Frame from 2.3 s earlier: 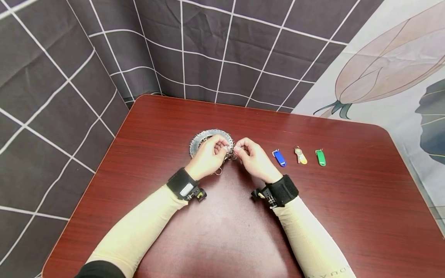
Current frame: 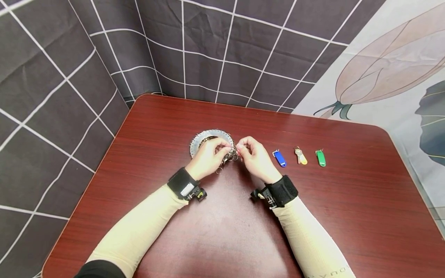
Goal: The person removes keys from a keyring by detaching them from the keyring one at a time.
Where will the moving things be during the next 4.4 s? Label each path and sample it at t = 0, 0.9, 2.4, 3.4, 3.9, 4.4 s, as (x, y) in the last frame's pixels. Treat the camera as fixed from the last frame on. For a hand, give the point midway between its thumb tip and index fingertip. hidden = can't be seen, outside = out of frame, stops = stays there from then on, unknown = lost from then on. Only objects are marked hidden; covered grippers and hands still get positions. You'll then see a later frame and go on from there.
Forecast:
right hand: (241, 148) (241, 148) (301, 167) (299, 163) (250, 154) (243, 154)

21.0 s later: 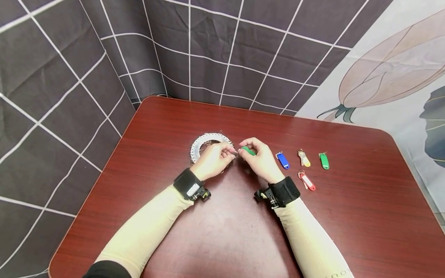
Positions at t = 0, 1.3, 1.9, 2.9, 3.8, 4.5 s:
key with green tag: (249, 151) (247, 156) (249, 158) (249, 155) (246, 159) (245, 160)
right hand: (243, 149) (241, 155) (242, 158) (242, 154) (240, 160) (239, 161)

